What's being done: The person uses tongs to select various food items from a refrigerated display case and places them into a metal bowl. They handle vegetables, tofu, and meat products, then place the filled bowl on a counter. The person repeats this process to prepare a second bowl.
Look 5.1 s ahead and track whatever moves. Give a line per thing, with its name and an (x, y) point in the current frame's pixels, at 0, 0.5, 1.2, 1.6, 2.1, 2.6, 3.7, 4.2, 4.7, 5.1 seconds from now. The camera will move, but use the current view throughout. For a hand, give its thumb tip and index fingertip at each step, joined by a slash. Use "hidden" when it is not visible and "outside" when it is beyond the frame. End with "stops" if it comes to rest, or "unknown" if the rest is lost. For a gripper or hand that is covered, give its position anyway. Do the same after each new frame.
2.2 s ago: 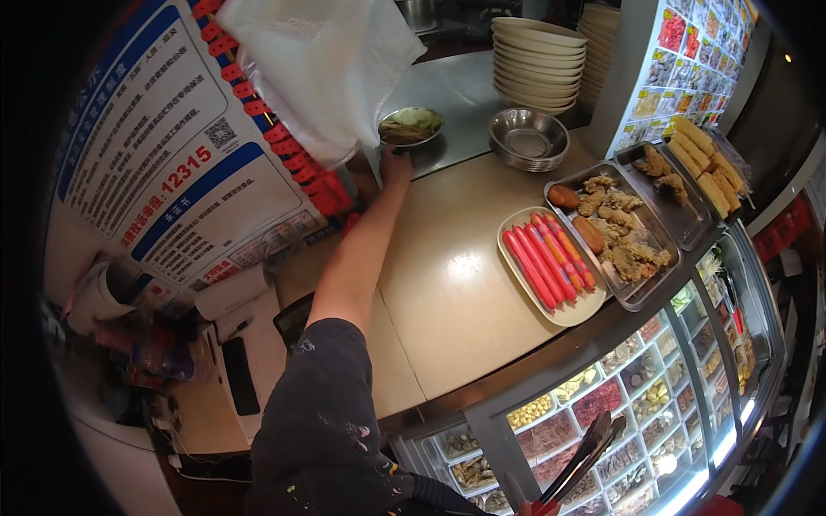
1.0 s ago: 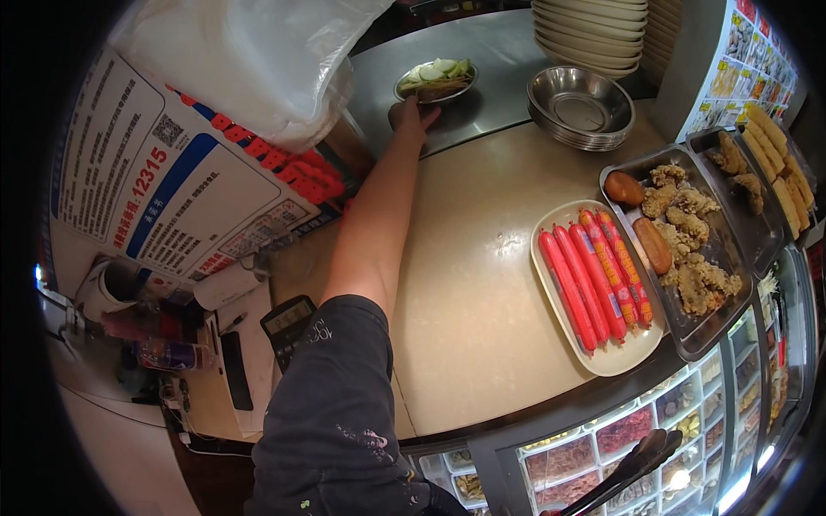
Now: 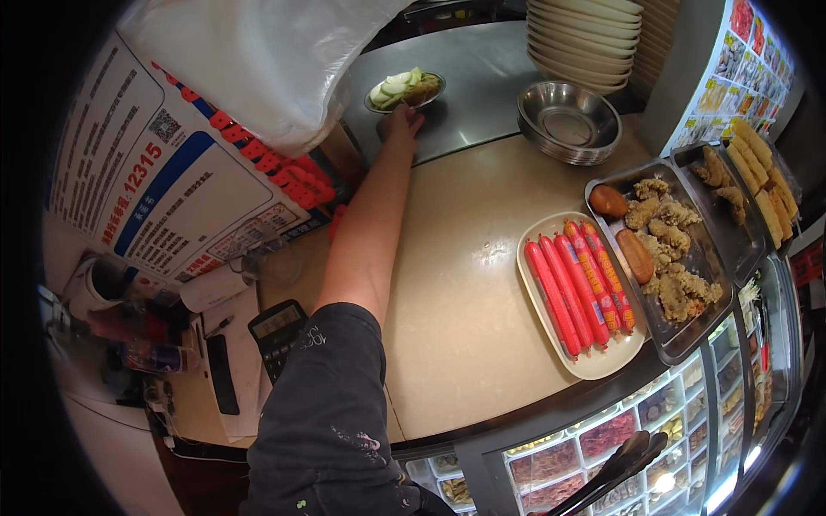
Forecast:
metal bowl of vegetables and meat: (405, 90) (415, 98) (416, 117) stops
red-handled metal tongs: (609, 479) (603, 479) (592, 507) (581, 507) (574, 513) (567, 508) outside (570, 514) outside outside
bunch of white plastic bags: (265, 59) (265, 59) (265, 59) outside outside outside outside stops
left hand: (406, 105)/(407, 108) (417, 113)/(417, 118) (409, 170)/(406, 156) (373, 32)/(301, 10) (351, 34)/(312, 17) (306, 72)/outside (381, 187)/(389, 175) (439, 162)/(444, 168) (411, 130)/(422, 123) (491, 230)/(500, 218)
right hand: (530, 509)/(553, 505) (527, 510)/(551, 506) outside outside outside outside outside outside outside outside

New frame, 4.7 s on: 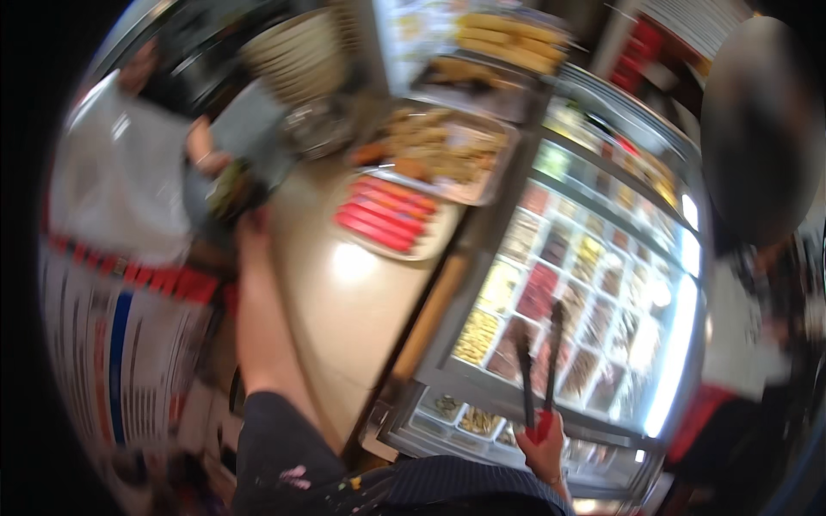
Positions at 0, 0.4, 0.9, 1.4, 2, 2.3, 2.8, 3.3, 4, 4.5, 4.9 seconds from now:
red-handled metal tongs: (539, 381) (546, 403) (605, 447) (608, 426) (600, 428) (595, 426) (588, 419) (588, 422) (589, 422) (580, 429) (568, 417)
sliding glass display case lid: (574, 297) (574, 297) (574, 297) (627, 326) (653, 273) (658, 246) (664, 212) (655, 206) (622, 176) stops
left hand: (231, 209)/(235, 199) (306, 227)/(308, 217) (563, 437)/(576, 420) (558, 429)/(572, 411) (584, 357)/(593, 340) (601, 304)/(608, 286) (614, 244)/(623, 227) (614, 226)/(625, 208) (509, 380)/(512, 368) (468, 425)/(462, 429) (484, 439)/(478, 436)
right hand: (515, 434)/(536, 415) (528, 460)/(548, 442) (575, 486)/(591, 476) (581, 466)/(595, 457) (576, 467)/(588, 458) (571, 466)/(583, 460) (569, 454)/(582, 446) (570, 455)/(581, 448) (568, 461)/(581, 452) (567, 462)/(574, 457) (557, 459)/(559, 454)

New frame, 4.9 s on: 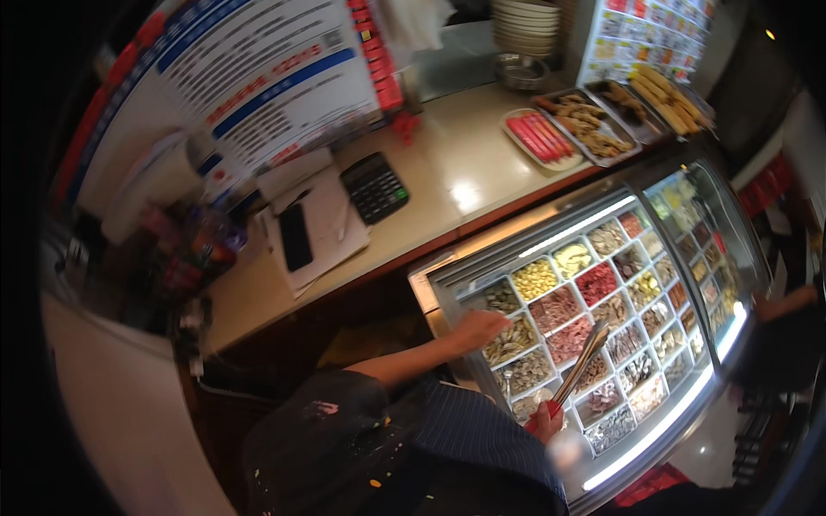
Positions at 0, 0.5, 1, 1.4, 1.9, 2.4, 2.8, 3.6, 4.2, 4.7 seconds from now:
red-handled metal tongs: (577, 368) (472, 299) (302, 261) (283, 278) (298, 275) (295, 277) (294, 278) (327, 241) (580, 340) (556, 324)
black pen with coiled cord: (299, 196) (299, 196) (299, 196) (306, 199) (319, 189) (318, 193) (328, 185) (315, 215) stops
left hand: (511, 327)/(504, 328) (486, 338)/(485, 335) (325, 288)/(324, 284) (304, 297)/(302, 294) (312, 305)/(310, 297) (310, 304)/(309, 295) (311, 305)/(310, 296) (354, 273)/(355, 260) (517, 124)/(518, 127) (489, 70)/(474, 71)
right hand: (545, 403)/(547, 404) (478, 369)/(482, 351) (327, 211)/(324, 204) (322, 190)/(320, 185) (314, 196)/(317, 189) (311, 200)/(315, 194) (314, 195)/(319, 193) (362, 253)/(370, 245) (529, 368)/(549, 368) (513, 346)/(534, 359)

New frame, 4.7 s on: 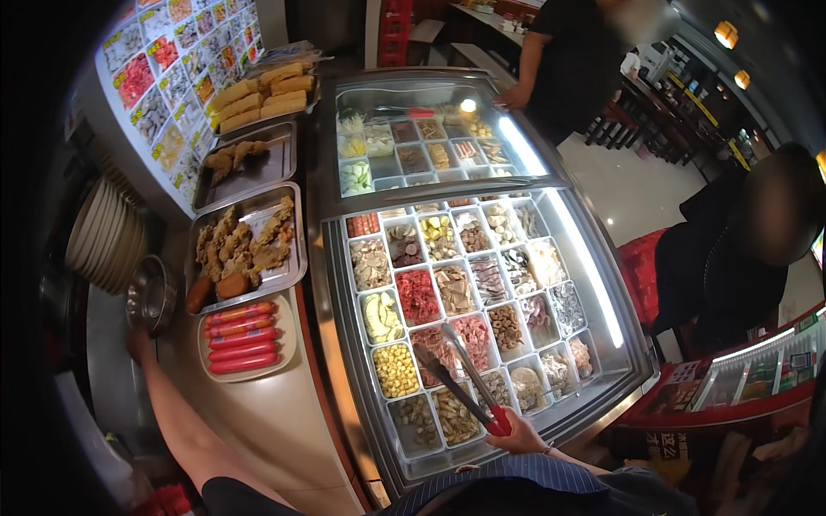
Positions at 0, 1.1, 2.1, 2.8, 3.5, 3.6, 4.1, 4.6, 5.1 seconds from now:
red-handled metal tongs: (465, 382) (474, 389) (520, 409) (520, 403) (517, 403) (517, 402) (517, 402) (514, 407) (516, 409)
shiny steel bowl: (146, 294) (185, 337) (452, 450) (462, 451) (455, 447) (452, 446) (436, 438) (433, 440) (463, 449)
left hand: (140, 315)/(138, 331) (179, 382)/(178, 376) (417, 466)/(415, 456) (422, 460)/(424, 458) (418, 458)/(414, 453) (416, 456)/(410, 452) (402, 442)/(396, 438) (397, 448)/(395, 444) (422, 459)/(424, 458)
right hand: (486, 440)/(497, 411) (500, 443)/(501, 414) (537, 422)/(534, 424) (537, 418)/(536, 425) (532, 422)/(530, 425) (531, 423)/(528, 426) (525, 421)/(522, 424) (525, 424)/(520, 425) (533, 425)/(532, 427)

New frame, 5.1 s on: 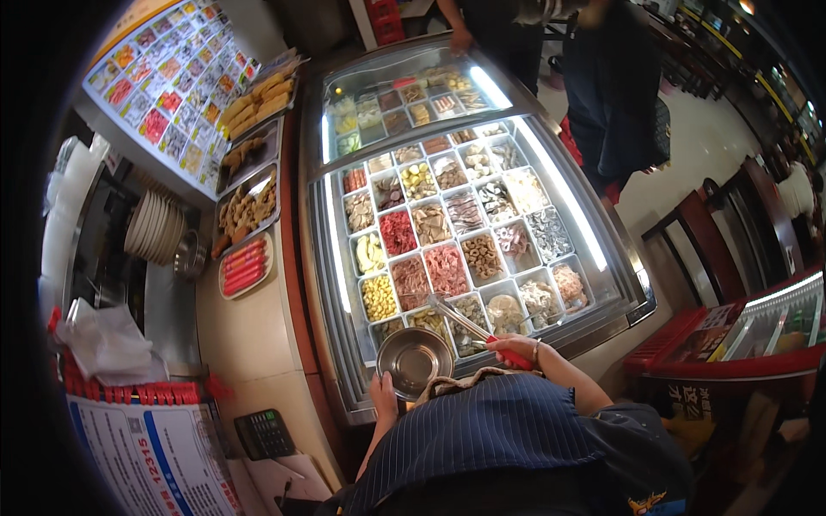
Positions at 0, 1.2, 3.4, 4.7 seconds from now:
red-handled metal tongs: (471, 328) (477, 331) (487, 283) (489, 285)
shiny steel bowl: (414, 362) (418, 362) (420, 322) (421, 349)
left hand: (386, 373)/(390, 374) (388, 372)/(392, 371) (393, 334)/(396, 331) (395, 362)/(398, 358)
right hand: (489, 346)/(493, 350) (488, 345)/(492, 349) (492, 298)/(498, 303) (494, 303)/(500, 308)

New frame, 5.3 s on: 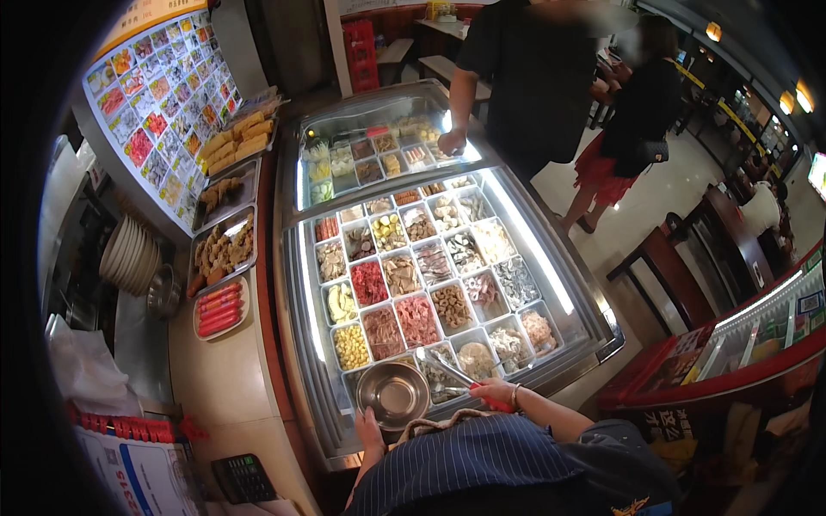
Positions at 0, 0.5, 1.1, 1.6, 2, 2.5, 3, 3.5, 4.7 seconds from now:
red-handled metal tongs: (457, 375) (458, 381) (464, 366) (391, 286) (350, 256) (348, 272) (355, 263) (350, 255) (354, 261)
shiny steel bowl: (392, 395) (389, 395) (366, 393) (373, 384) (372, 350) (369, 341) (346, 303) stops
left hand: (367, 407)/(371, 406) (357, 406)/(369, 407) (338, 414)/(350, 413) (346, 404)/(359, 409) (346, 367)/(358, 370) (345, 358)/(353, 357) (335, 316)/(338, 318) stops
right hand: (470, 393)/(474, 396) (471, 398)/(477, 398) (482, 386)/(491, 385) (415, 301)/(419, 289) (361, 247)/(359, 245) (361, 263)/(363, 262) (377, 261)/(379, 254) (366, 243)/(365, 239) (365, 263)/(373, 255)

